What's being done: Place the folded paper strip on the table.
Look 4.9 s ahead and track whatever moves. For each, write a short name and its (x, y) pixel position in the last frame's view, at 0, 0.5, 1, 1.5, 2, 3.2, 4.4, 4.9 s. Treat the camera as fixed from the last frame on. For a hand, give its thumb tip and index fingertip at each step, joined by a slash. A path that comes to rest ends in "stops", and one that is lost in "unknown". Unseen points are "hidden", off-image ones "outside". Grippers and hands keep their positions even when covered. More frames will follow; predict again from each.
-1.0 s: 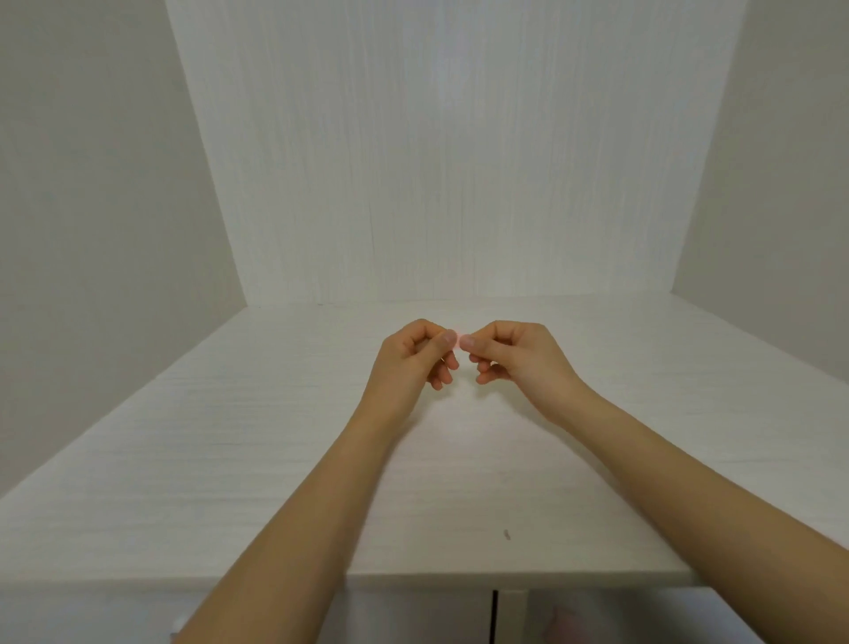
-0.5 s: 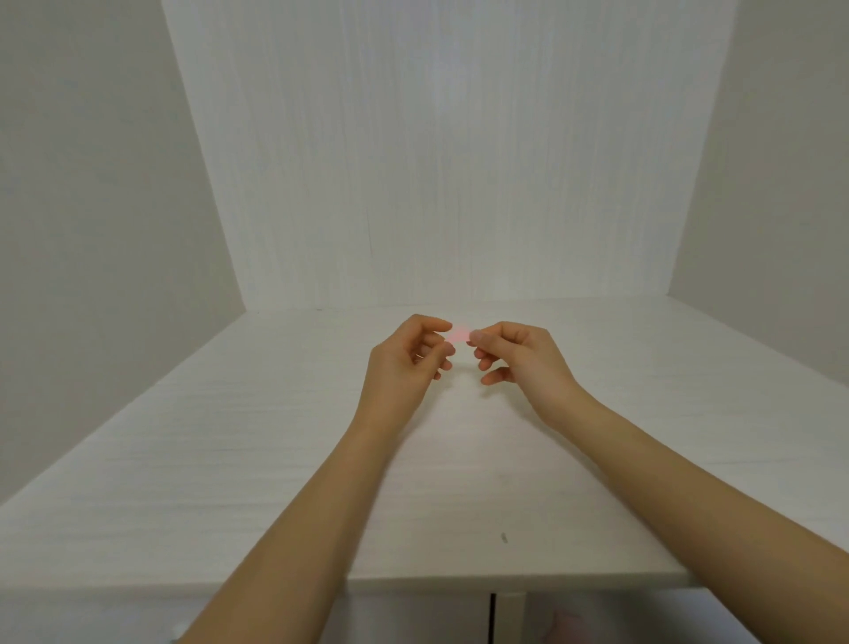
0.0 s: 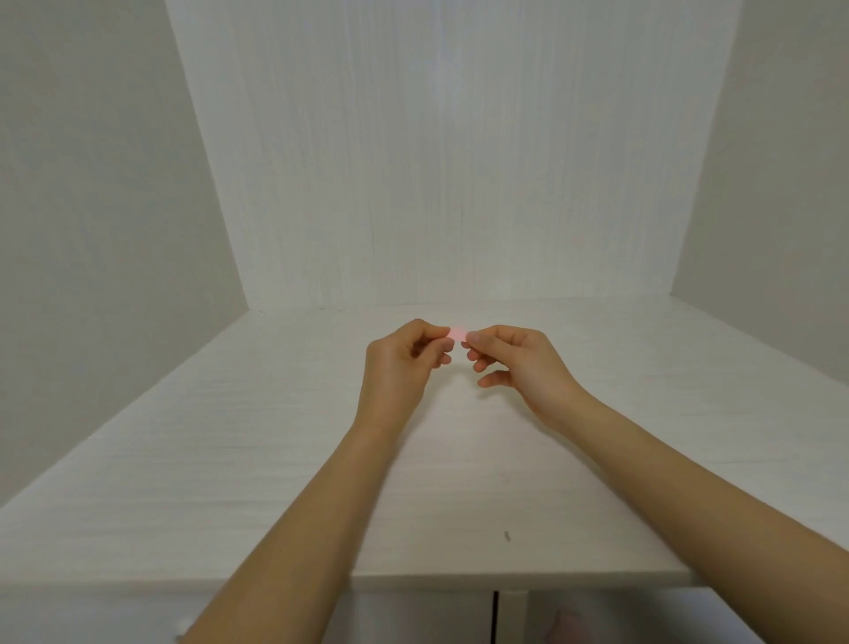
small pink folded paper strip: (458, 335) (467, 343) (466, 352) (465, 353) (460, 356) (461, 345) (455, 358) (448, 352)
left hand: (439, 342)/(449, 336) (456, 341)/(457, 349) (455, 348)/(455, 360) (460, 349)/(464, 360) (456, 355)/(464, 366) (451, 339)/(466, 342) (447, 346)/(462, 357) (440, 340)/(445, 350)
right hand: (470, 335)/(462, 347) (477, 333)/(464, 336) (467, 344)/(468, 356) (463, 339)/(468, 356) (468, 336)/(454, 346) (470, 345)/(459, 349) (456, 361)/(465, 374) (460, 357)/(450, 360)

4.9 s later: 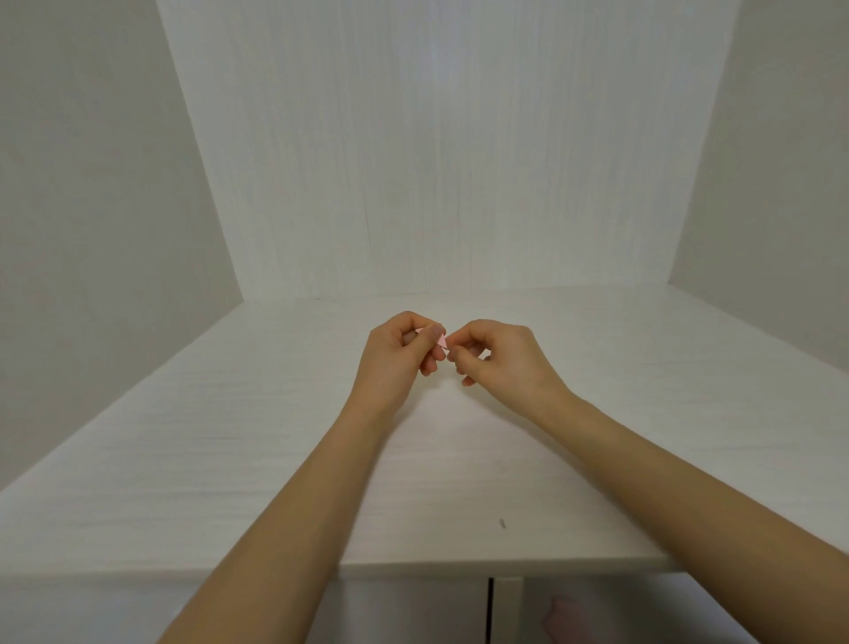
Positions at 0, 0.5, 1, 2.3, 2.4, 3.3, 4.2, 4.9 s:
small pink folded paper strip: (443, 341) (443, 334) (446, 337) (461, 337) (459, 338) (456, 336) (470, 375) (470, 377)
left hand: (435, 329)/(440, 339) (437, 323)/(442, 332) (437, 325)/(440, 337) (453, 337)/(454, 351) (453, 335)/(451, 350) (447, 331)/(446, 346) (456, 372)/(450, 378) (450, 366)/(446, 375)
right hand: (456, 346)/(445, 349) (460, 344)/(454, 351) (454, 344)/(450, 353) (464, 332)/(461, 340) (461, 335)/(459, 341) (460, 335)/(468, 352) (484, 375)/(490, 385) (486, 367)/(487, 375)

